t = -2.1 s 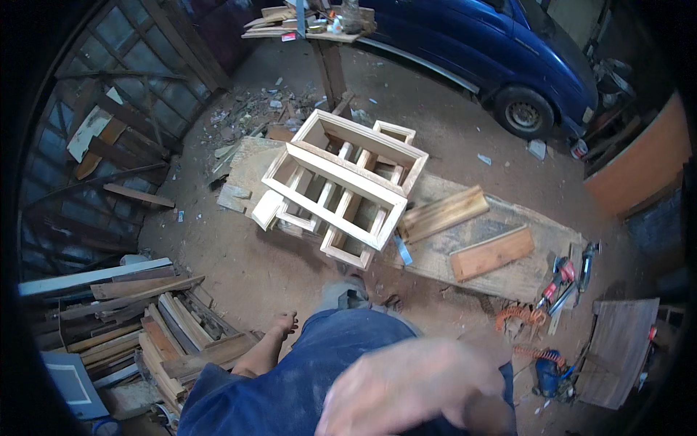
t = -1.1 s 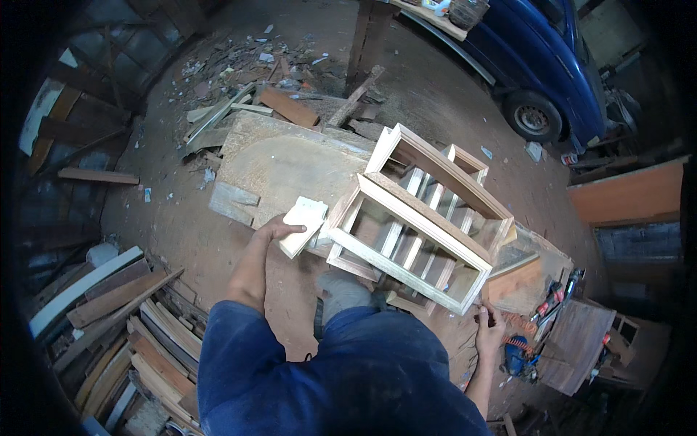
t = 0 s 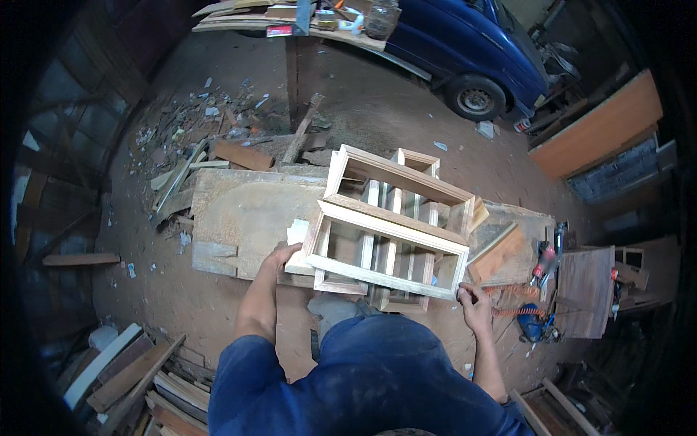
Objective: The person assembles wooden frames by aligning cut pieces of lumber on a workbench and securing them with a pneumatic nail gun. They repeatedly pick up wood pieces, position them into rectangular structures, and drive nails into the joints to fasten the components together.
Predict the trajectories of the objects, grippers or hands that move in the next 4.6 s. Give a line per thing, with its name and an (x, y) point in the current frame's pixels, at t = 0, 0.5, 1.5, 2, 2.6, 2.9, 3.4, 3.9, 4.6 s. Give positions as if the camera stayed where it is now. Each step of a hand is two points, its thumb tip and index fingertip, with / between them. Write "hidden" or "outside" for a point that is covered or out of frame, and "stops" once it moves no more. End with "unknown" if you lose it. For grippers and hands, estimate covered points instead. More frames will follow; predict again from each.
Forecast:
reddish-brown wooden board: (497, 254) (497, 254) (497, 254) (497, 254) (497, 254) (497, 254) (500, 249) (470, 234) (450, 230)
short pale wooden piece: hidden hidden hidden hidden hidden hidden (528, 271) (516, 269) (543, 258)
stack of short pale wooden pieces: (298, 245) (258, 252) (404, 222) (409, 208) (388, 210) (459, 218) (441, 225) stops
left hand: (304, 245)/(303, 246) (243, 261)/(253, 249) (419, 225)/(408, 220) (453, 213)/(414, 179) (436, 226)/(417, 174) (519, 248)/(513, 200) (505, 275)/(502, 242) (475, 255)/(474, 224) (495, 264)/(492, 236)
right hand: (462, 292)/(462, 287) (471, 301)/(471, 297) (499, 325)/(498, 321) (495, 328)/(493, 326) (504, 280)/(500, 275) (530, 277)/(519, 265) (533, 268)/(529, 264) (518, 275)/(529, 267) (552, 259)/(544, 259)

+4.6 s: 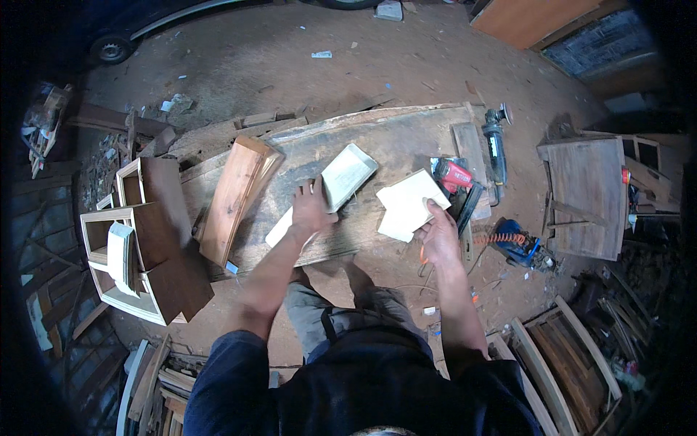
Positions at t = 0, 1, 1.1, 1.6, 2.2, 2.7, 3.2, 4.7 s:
long pale wooden board: (325, 194) (309, 210) (310, 209) (309, 209) (300, 215) stops
short pale wooden piece: (414, 199) (410, 201) (406, 211) (415, 200) (367, 192) (370, 195) (363, 196) (349, 191)
short pale wooden piece: (395, 225) (395, 225) (395, 225) (395, 225) (395, 225) (395, 225) (403, 194) (403, 154)
left hand: (334, 218)/(316, 177) (312, 230)/(310, 188) (312, 230)/(311, 188) (323, 228)/(311, 187) (362, 205)/(351, 166) (370, 208)/(354, 170) (371, 209)/(351, 171) (352, 202)/(345, 180)
right hand: (433, 201)/(425, 198) (404, 233)/(418, 214) (402, 235)/(418, 216) (411, 224)/(425, 211) (362, 207)/(376, 202) (372, 220)/(391, 204) (384, 217)/(409, 197) (347, 202)/(359, 194)

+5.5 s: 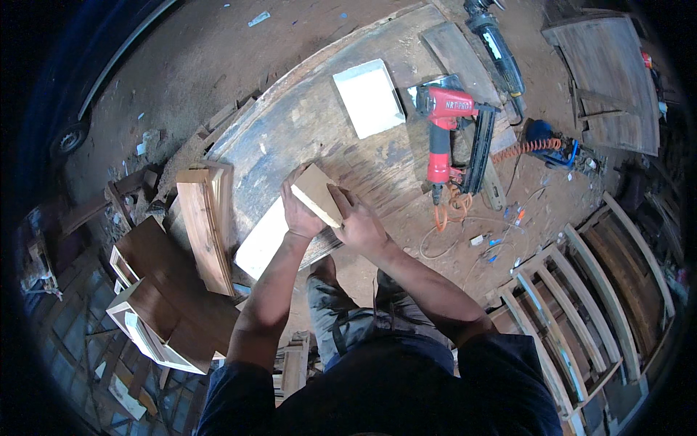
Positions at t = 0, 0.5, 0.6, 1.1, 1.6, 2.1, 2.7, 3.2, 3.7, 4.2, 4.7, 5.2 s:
red pneumatic nail gun: (451, 131) (451, 131) (451, 131) (451, 131) (449, 122) (380, 164) (378, 151) (363, 162) (358, 157) (361, 161) (375, 177) (371, 172)
left hand: (331, 198)/(315, 171) (329, 192)/(318, 174) (328, 193)/(317, 175) (333, 200)/(313, 170) (340, 205)/(317, 172) (340, 205)/(315, 170) (339, 204)/(313, 169) (342, 204)/(312, 168) (344, 206)/(314, 169) (344, 206)/(312, 168) (337, 203)/(314, 169) (344, 207)/(318, 168)
right hand: (334, 220)/(333, 185) (335, 218)/(332, 182) (335, 218)/(332, 182) (344, 220)/(344, 183) (435, 161)/(475, 132) (389, 173)/(388, 175) (385, 169)/(389, 173) (376, 171)/(376, 174) (374, 167)/(380, 171) (376, 173)/(385, 179) (390, 186)/(392, 189) (386, 183)/(390, 187)

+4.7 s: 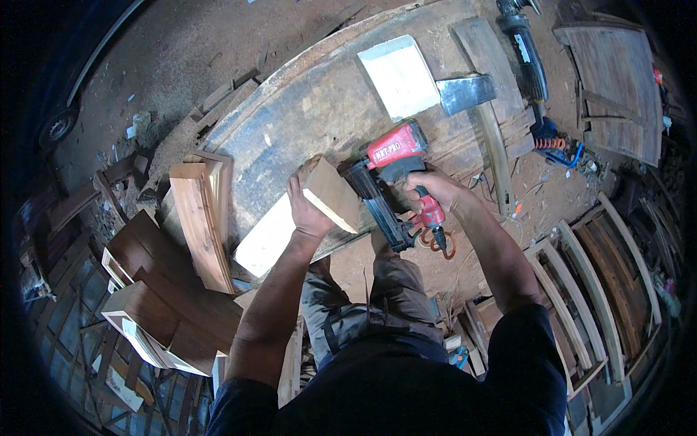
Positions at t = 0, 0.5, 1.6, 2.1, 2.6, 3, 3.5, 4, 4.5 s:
red pneumatic nail gun: (394, 178) (390, 173) (402, 184) (419, 196) (455, 243) (450, 177) (475, 142) stops
long pale wooden board: (276, 228) (276, 229) (276, 228) (275, 228) (290, 252) (310, 215) (311, 216) (318, 208) (307, 225)
short pale wooden piece: (331, 194) (330, 194) (330, 194) (331, 193) (231, 214) (238, 282) (238, 261) (238, 266) (237, 272)
short pale wooden piece: (399, 77) (399, 77) (399, 77) (399, 77) (399, 77) (399, 77) (399, 77) (354, 55) (339, 291)
left hand: (345, 198)/(322, 161) (353, 203)/(327, 160) (348, 197)/(321, 162) (346, 199)/(325, 164) (251, 202)/(236, 179) (217, 238)/(230, 206) (318, 247)/(300, 231) (319, 235)/(302, 197) (349, 295)/(316, 261)
right hand: (406, 185)/(407, 188) (403, 182)/(407, 187) (415, 197)/(419, 199) (427, 208)/(427, 206) (456, 247)/(452, 244) (442, 201)/(465, 161) (414, 116)/(433, 88) (339, 78)/(394, 25) (331, 292)/(366, 191)

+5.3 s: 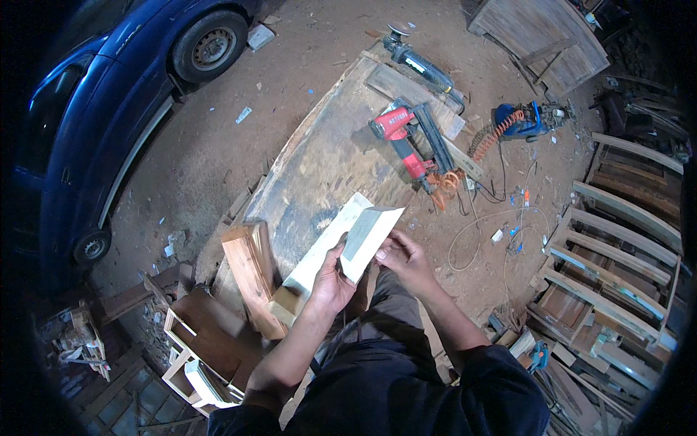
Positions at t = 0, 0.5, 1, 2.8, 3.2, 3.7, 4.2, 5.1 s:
red pneumatic nail gun: (407, 140) (407, 140) (407, 140) (407, 140) (407, 140) (408, 145) (414, 184) (397, 183)
short pale wooden piece: (369, 240) (385, 230) (391, 221) (367, 219) (363, 221) stops
left hand: (338, 244)/(351, 233) (365, 251)/(382, 251) (382, 244)/(376, 240) (378, 223)/(353, 199) (381, 227)/(355, 199) (382, 233)/(356, 203) (376, 229)/(355, 204) (372, 227)/(355, 201)
right hand: (378, 253)/(379, 230) (385, 247)/(401, 207) (389, 245)/(388, 224) (375, 241)/(375, 213) (398, 189)/(412, 158) (412, 169)/(420, 148) (420, 200)/(421, 200) (409, 195)/(407, 197)

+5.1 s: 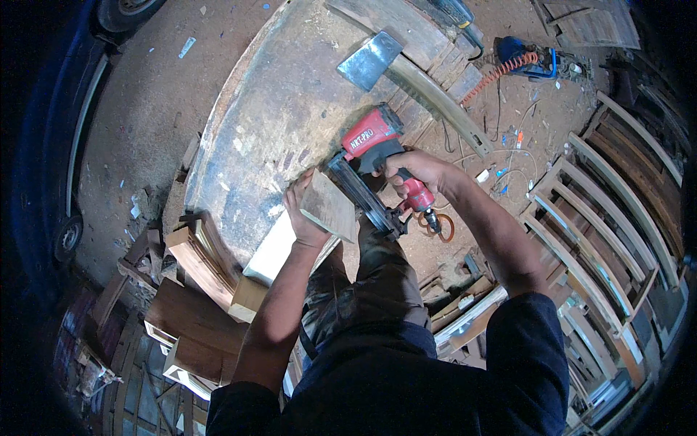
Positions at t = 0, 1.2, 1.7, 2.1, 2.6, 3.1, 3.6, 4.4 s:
red pneumatic nail gun: (374, 163) (382, 176) (379, 177) (384, 180) (387, 184) (392, 188) (394, 191) (341, 137)
long pale wooden board: (273, 242) (287, 238) (287, 238) (287, 238) (287, 238) (287, 238) (287, 238) (266, 288)
short pale wooden piece: (248, 299) (254, 292) (254, 292) (254, 292) (254, 292) (254, 292) (254, 292) (254, 341)
short pale wooden piece: (328, 206) (328, 196) (330, 195) (329, 196) (330, 196) (330, 195) (331, 195) (268, 215)
left hand: (339, 203)/(316, 173) (387, 225)/(368, 231) (381, 228)/(359, 239) (379, 227)/(357, 241) (379, 227)/(357, 241) (379, 229)/(357, 241) (378, 228)/(355, 240) (285, 250)/(293, 244)
right hand: (389, 176)/(386, 177) (397, 190)/(402, 191) (394, 192)/(393, 193) (399, 196)/(406, 197) (404, 199)/(404, 201) (406, 204)/(397, 205) (408, 206)/(407, 206) (340, 161)/(339, 123)

